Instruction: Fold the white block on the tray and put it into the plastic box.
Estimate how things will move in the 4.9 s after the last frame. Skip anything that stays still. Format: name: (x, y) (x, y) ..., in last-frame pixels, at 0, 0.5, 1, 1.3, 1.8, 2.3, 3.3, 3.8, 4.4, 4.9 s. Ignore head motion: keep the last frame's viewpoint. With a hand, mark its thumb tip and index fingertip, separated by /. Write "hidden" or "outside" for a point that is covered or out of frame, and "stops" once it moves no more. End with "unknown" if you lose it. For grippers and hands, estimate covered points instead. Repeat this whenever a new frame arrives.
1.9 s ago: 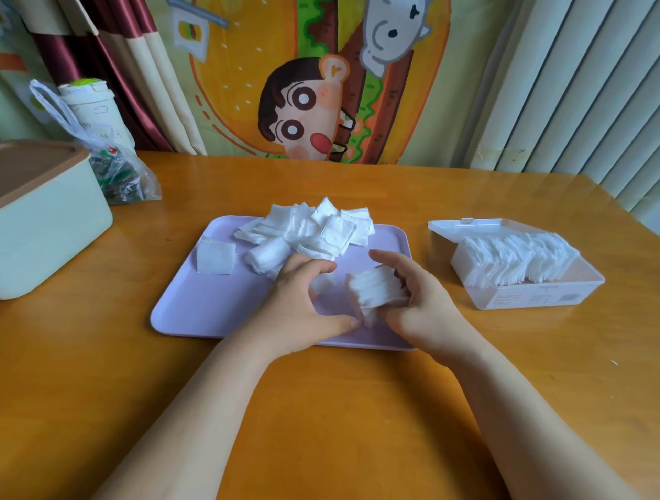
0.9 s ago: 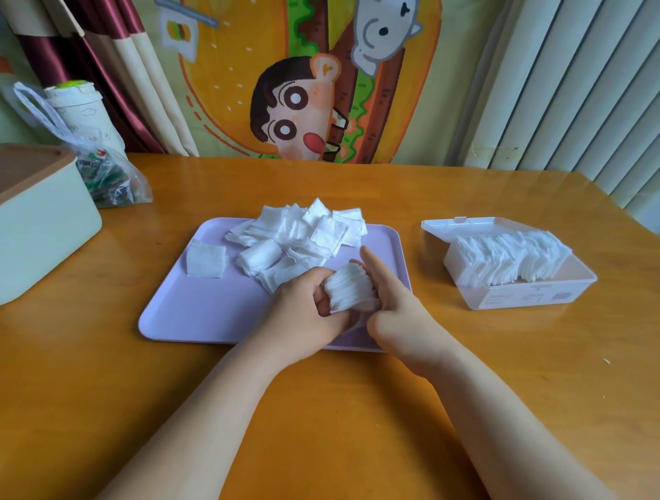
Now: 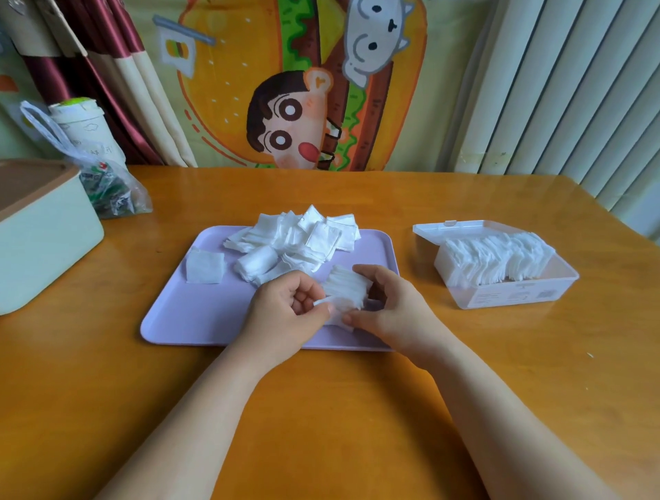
thick stack of white cotton pads: (346, 287) (344, 285) (345, 286) (344, 286) (343, 289) (340, 290) (420, 245) (514, 242) (475, 256) (470, 267)
left hand: (330, 308)/(321, 301) (337, 317)/(334, 308) (332, 306)/(332, 300) (330, 305)/(332, 301) (328, 305)/(326, 302) (330, 304)/(320, 278) (416, 244)/(422, 231) (484, 229)/(488, 225) (472, 271)/(459, 244) (472, 268)/(468, 259)
right hand: (343, 320)/(354, 269) (352, 311)/(353, 273) (356, 312)/(352, 274) (356, 311)/(350, 275) (347, 311)/(345, 276) (355, 310)/(345, 279) (431, 232)/(441, 217) (511, 237)/(500, 250) (482, 264)/(501, 255) (478, 258)/(496, 269)

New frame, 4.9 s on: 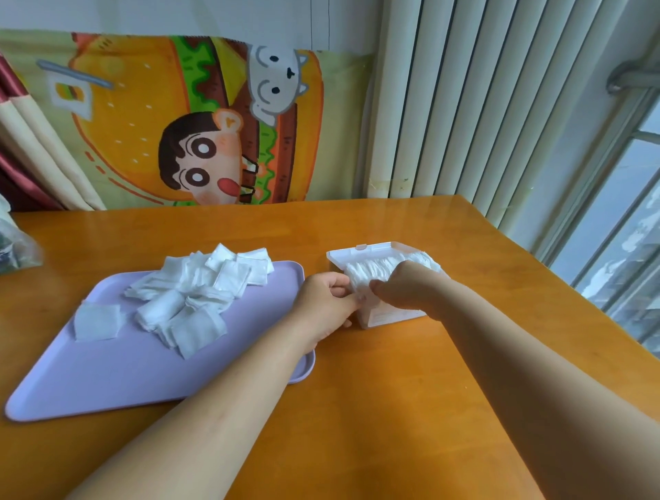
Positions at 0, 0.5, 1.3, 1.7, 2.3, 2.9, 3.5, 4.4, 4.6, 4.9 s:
loose pile of white cotton pads: (196, 294) (196, 294) (193, 294) (199, 302) (222, 312) (219, 297) stops
flat white cotton pad: (98, 321) (98, 321) (92, 314) hidden hidden hidden (137, 321) stops
small stack of white cotton pads: hidden hidden hidden hidden (202, 369) (197, 356) (245, 332) (252, 328) (255, 330) (247, 336)
left hand: (366, 291)/(361, 283) (324, 297)/(329, 289) (190, 306)/(176, 271) (189, 309)/(193, 290) (201, 336)/(202, 324) (208, 351)/(197, 340) (224, 325)/(230, 309) (238, 329)/(226, 325) (241, 330)/(239, 304) (239, 329)/(241, 316)
right hand: (373, 280)/(393, 288) (329, 252)/(354, 271) (193, 286)/(203, 248) (211, 289)/(208, 273) (255, 294)/(255, 276) (251, 340)/(247, 322) (271, 325)/(261, 335) (272, 312)/(261, 322) (266, 321)/(260, 322) (257, 328)/(254, 330)

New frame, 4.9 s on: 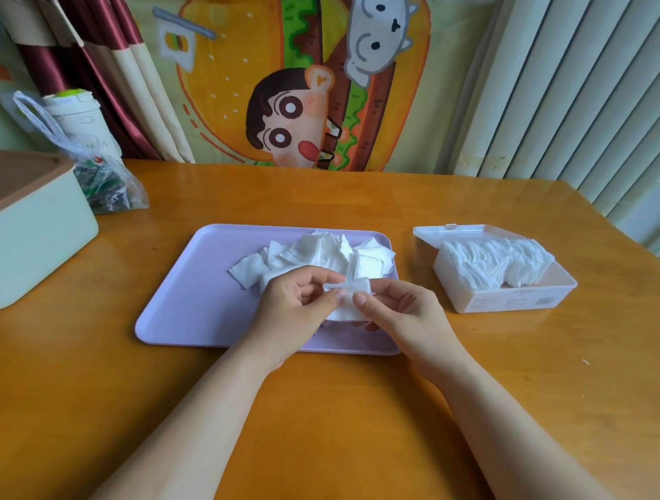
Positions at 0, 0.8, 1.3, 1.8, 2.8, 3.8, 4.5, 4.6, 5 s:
small stack of white cotton pads: (348, 300) (358, 302) (383, 291) (379, 292) (367, 293) (355, 298) (351, 294) (346, 286) (358, 301)
white cotton pad: hidden hidden (339, 295) (335, 291) (356, 302) (354, 304) (357, 292) (360, 306) (358, 311)
left hand: (339, 292)/(343, 279) (336, 289)/(344, 277) (346, 289)/(324, 298) (339, 301)/(324, 294) (353, 302)/(346, 278) (348, 293)/(346, 270) (325, 283)/(339, 271) (325, 283)/(338, 268) (335, 290)/(351, 277)
right hand: (360, 294)/(353, 295) (362, 293)/(367, 297) (392, 285)/(386, 282) (388, 286)/(381, 284) (372, 293)/(362, 285) (366, 296)/(364, 286) (378, 289)/(382, 288) (378, 296)/(384, 299) (374, 299)/(379, 300)

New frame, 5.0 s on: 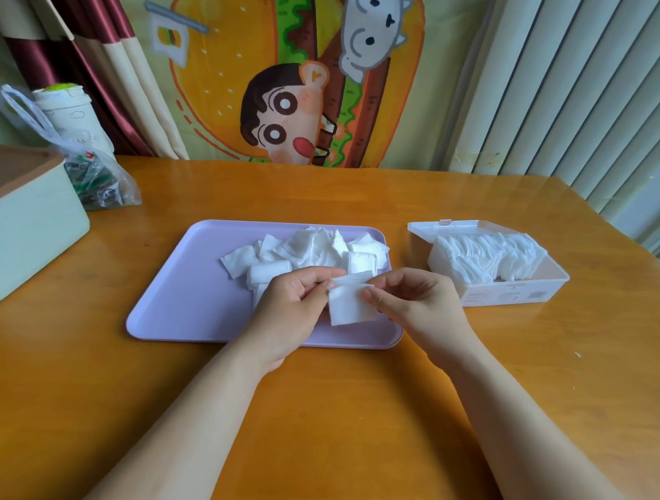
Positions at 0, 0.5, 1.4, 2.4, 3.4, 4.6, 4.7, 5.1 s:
small stack of white cotton pads: (352, 295) (355, 302) (346, 289) (367, 275) (343, 297) (353, 294) stops
white cotton pad: hidden hidden (294, 301) (334, 282) (340, 299) hidden hidden hidden
left hand: (328, 284)/(345, 271) (335, 286)/(352, 279) (297, 300)/(300, 294) (330, 284)/(336, 273) (336, 295)/(331, 268) (296, 308)/(295, 280) (301, 313)/(291, 296) (303, 314)/(308, 287)
right hand: (367, 293)/(372, 294) (368, 291)/(372, 260) (349, 277)/(356, 281) (364, 275)/(368, 269) (357, 283)/(346, 284) (350, 297)/(358, 280) (351, 297)/(360, 274) (353, 296)/(358, 272)

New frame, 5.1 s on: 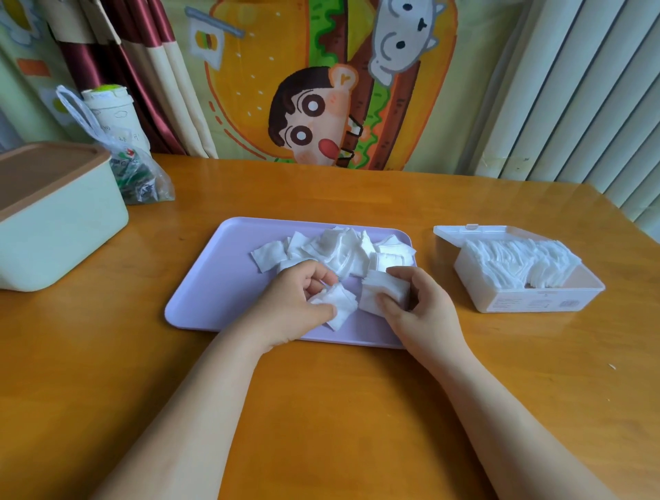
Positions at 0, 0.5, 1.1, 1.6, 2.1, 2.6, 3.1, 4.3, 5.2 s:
small stack of white cotton pads: (385, 293) (387, 279) (376, 287) (374, 296) (372, 294) (367, 293) (357, 297) (369, 296) (377, 286)
white cotton pad: (335, 305) (364, 301) (371, 309) (371, 304) (371, 298) hidden hidden hidden hidden
left hand: (332, 311)/(338, 285) (358, 303)/(359, 289) (364, 306)/(353, 286) (368, 296)/(358, 282) (362, 287)/(353, 287) (363, 305)/(360, 286) (362, 320)/(341, 303) (375, 313)/(375, 268) (325, 290)/(333, 277)
right hand: (381, 295)/(387, 272) (382, 291)/(388, 270) (384, 292)/(378, 275) (388, 289)/(379, 276) (394, 279)/(378, 274) (371, 303)/(374, 270) (370, 315)/(360, 281) (366, 295)/(364, 293) (379, 284)/(378, 272)

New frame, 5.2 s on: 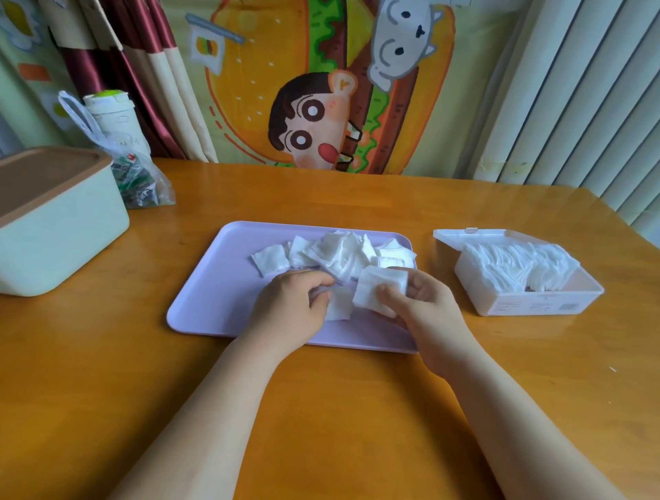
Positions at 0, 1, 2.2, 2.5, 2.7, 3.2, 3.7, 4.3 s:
small stack of white cotton pads: (378, 290) (395, 283) (399, 285) (395, 285) (396, 286) (385, 291) (379, 292) (388, 284)
white cotton pad: hidden (343, 283) (366, 291) (360, 291) (363, 291) (375, 295) hidden hidden
left hand: (326, 294)/(335, 281) (330, 269)/(339, 260) (360, 284)/(357, 264) (353, 280)/(353, 262) (357, 279)/(354, 258) (368, 288)/(365, 268) (347, 315)/(366, 266) (364, 295)/(357, 286)
right hand: (381, 288)/(379, 276) (398, 281)/(399, 272) (389, 287)/(385, 276) (389, 287)/(385, 278) (388, 288)/(385, 278) (391, 295)/(375, 284) (383, 288)/(383, 280) (380, 287)/(383, 276)

